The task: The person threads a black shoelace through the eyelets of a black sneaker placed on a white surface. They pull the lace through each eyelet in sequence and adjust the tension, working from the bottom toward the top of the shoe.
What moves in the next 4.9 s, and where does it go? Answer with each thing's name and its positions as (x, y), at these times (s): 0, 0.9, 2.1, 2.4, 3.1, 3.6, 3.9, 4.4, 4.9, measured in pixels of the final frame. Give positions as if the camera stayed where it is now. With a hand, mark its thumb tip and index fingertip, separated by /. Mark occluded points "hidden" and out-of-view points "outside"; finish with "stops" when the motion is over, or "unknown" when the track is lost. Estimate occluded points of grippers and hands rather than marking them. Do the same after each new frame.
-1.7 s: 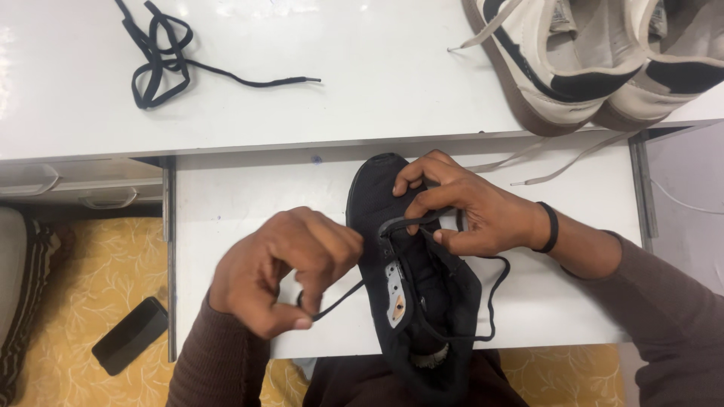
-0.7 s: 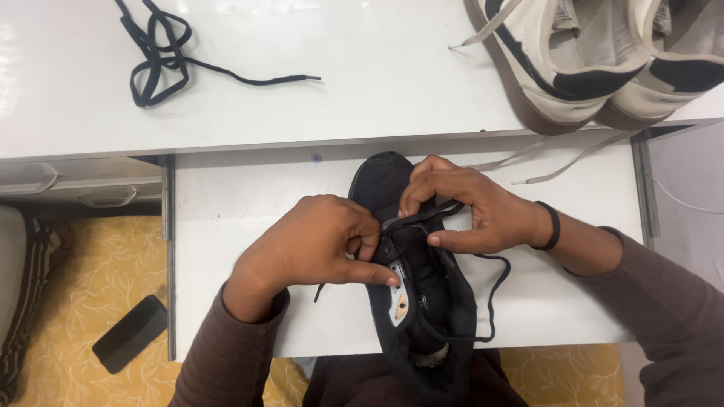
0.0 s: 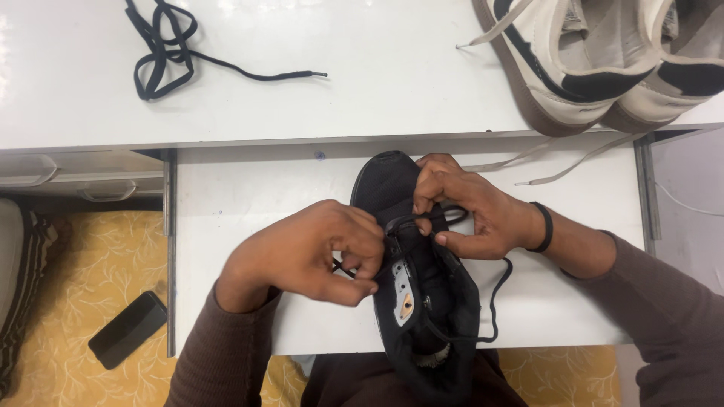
black shoelace: (403, 226) (376, 266) (399, 238) (398, 238) (406, 244) (401, 241) (400, 241) (401, 241) (392, 236)
left hand: (366, 294)/(349, 281) (262, 351)/(252, 321) (378, 292)/(346, 282) (371, 304)/(336, 290) (391, 305)/(364, 294) (371, 317)/(347, 301) (366, 322)/(345, 309) (370, 310)/(347, 298) (363, 222)/(355, 216)
right hand: (438, 238)/(422, 216) (440, 236)/(417, 208) (441, 242)/(414, 219) (442, 242)/(418, 221) (431, 252)/(406, 222) (451, 247)/(409, 224) (452, 247)/(410, 224) (446, 246)/(412, 223) (439, 249)/(417, 227)

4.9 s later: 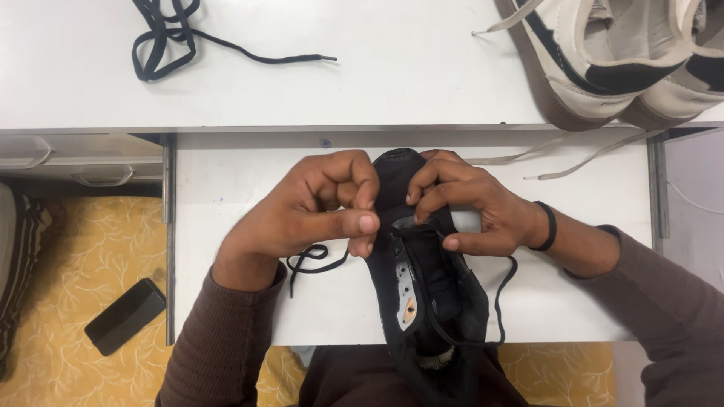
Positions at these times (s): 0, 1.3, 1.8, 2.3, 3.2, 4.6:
black sneaker: (428, 275) (428, 277) (431, 271) (432, 268) (420, 291) (420, 291)
black shoelace: (402, 233) (400, 240) (401, 237) (355, 241) (419, 245) (501, 224)
left hand: (373, 218)/(364, 211) (352, 238)/(358, 230) (359, 267)/(357, 245) (183, 291)/(188, 263) (297, 304)/(325, 250) (406, 215)/(415, 119)
right hand: (448, 248)/(425, 224) (447, 243)/(434, 225) (446, 217)/(439, 212) (444, 207)/(443, 209) (478, 272)/(473, 277) (553, 183)/(511, 196)

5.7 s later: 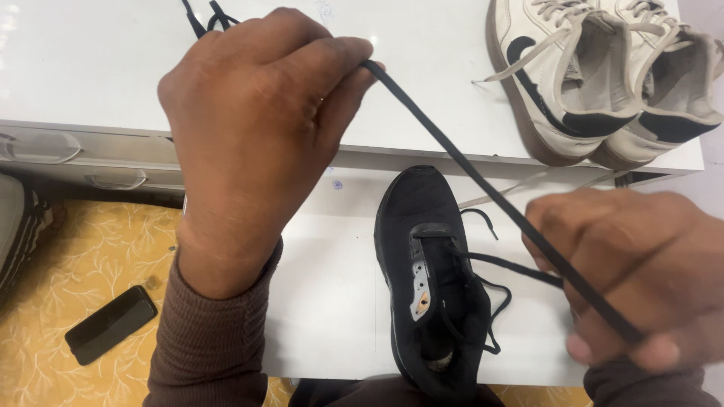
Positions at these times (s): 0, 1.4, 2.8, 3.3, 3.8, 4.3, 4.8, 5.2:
black shoelace: (498, 201) (316, 196) (447, 301) stops
left hand: (360, 71)/(354, 60) (278, 70)/(250, 30) (400, 245)/(403, 234) (394, 219)/(385, 228) (416, 221)/(404, 228) (414, 228)/(404, 230) (395, 231)/(388, 235) (397, 229)/(390, 231)
right hand: (659, 355)/(595, 344) (422, 222)/(424, 171) (441, 276)/(444, 251) (434, 263)/(449, 249) (433, 258)/(446, 241) (433, 261)/(467, 238) (432, 259)/(459, 236) (433, 253)/(445, 234)

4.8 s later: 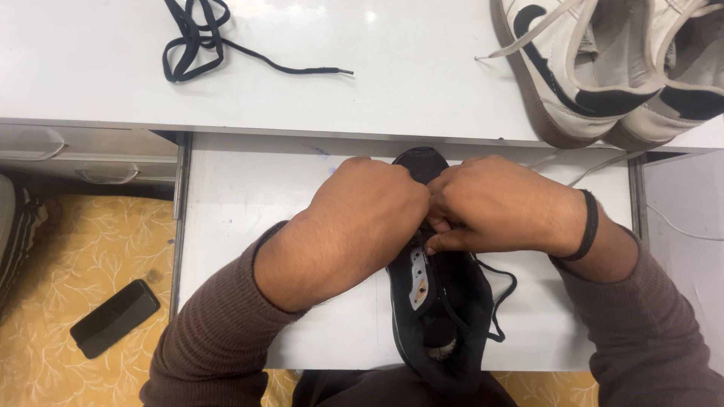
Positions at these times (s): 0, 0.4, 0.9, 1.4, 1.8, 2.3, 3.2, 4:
black shoelace: (446, 296) (445, 296) (445, 297) (444, 297) (446, 297) (445, 296) (441, 297) (415, 243)
left hand: (389, 224)/(382, 228) (392, 222)/(385, 224) (401, 231)/(388, 238) (409, 236)/(390, 240) (413, 238)/(393, 240) (405, 240)/(390, 241) (407, 229)/(395, 231) (400, 248)/(401, 236)
right hand: (429, 251)/(457, 226) (430, 245)/(442, 224) (427, 242)/(445, 218) (422, 242)/(430, 206) (422, 241)/(438, 212) (423, 236)/(431, 208) (429, 249)/(437, 235) (423, 256)/(423, 239)

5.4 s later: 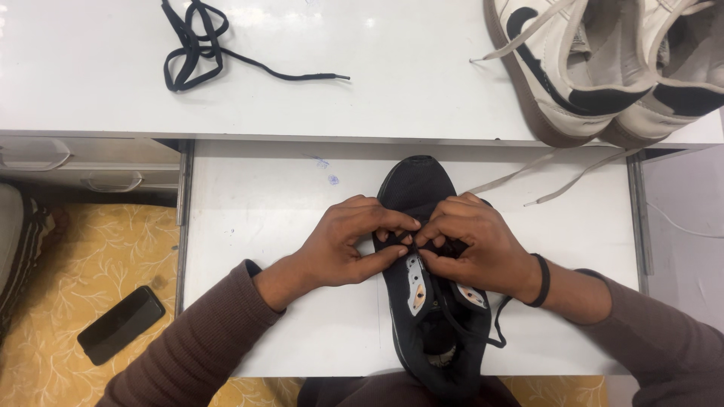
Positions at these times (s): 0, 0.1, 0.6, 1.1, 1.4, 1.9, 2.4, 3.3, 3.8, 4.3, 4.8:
black shoelace: (413, 246) (413, 246) (371, 224) (347, 243) (344, 259) (369, 227) (400, 239) (414, 244) (416, 243) (418, 243) (423, 241)
left hand: (404, 254)/(414, 229) (400, 251)/(412, 221) (300, 214)/(322, 158) (191, 289)/(224, 266) (217, 341)/(236, 325) (405, 323)/(413, 274) (421, 324)/(408, 284) (421, 323)/(403, 284) (424, 328)/(410, 279) (425, 323)/(405, 282) (424, 319)/(399, 282)
right hand: (421, 256)/(421, 244) (422, 256)/(424, 246) (427, 253)/(436, 246) (426, 247)/(435, 240) (427, 249)/(434, 242) (422, 254)/(431, 245) (425, 252)/(435, 244) (433, 255)/(446, 249) (435, 262)/(431, 240) (430, 252)/(438, 247) (483, 218)/(487, 223)

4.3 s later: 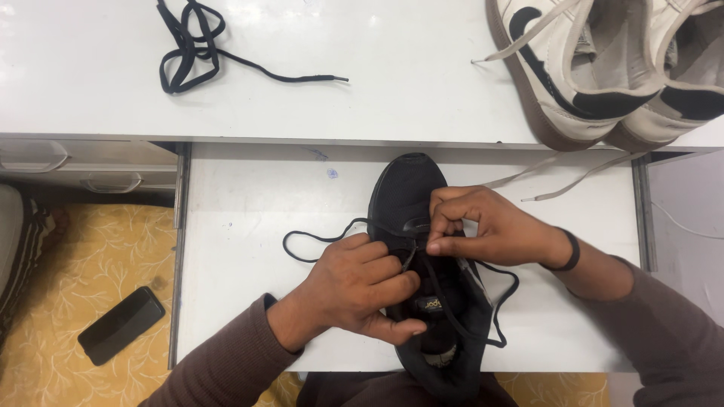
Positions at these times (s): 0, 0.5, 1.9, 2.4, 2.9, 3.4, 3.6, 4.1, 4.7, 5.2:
left hand: (425, 325)/(405, 284) (424, 321)/(400, 283) (427, 320)/(382, 289) (427, 319)/(389, 287) (425, 318)/(372, 295) (427, 320)/(382, 291) (428, 321)/(388, 288) (427, 318)/(377, 294) (425, 318)/(377, 294) (423, 313)/(395, 280)
right hand: (431, 253)/(439, 248) (485, 220)/(489, 225) (488, 206)/(480, 219) (423, 258)/(412, 242) (468, 223)/(469, 236) (436, 269)/(414, 236) (425, 264)/(411, 243) (455, 240)/(453, 245) (481, 212)/(466, 220) (426, 253)/(409, 240)

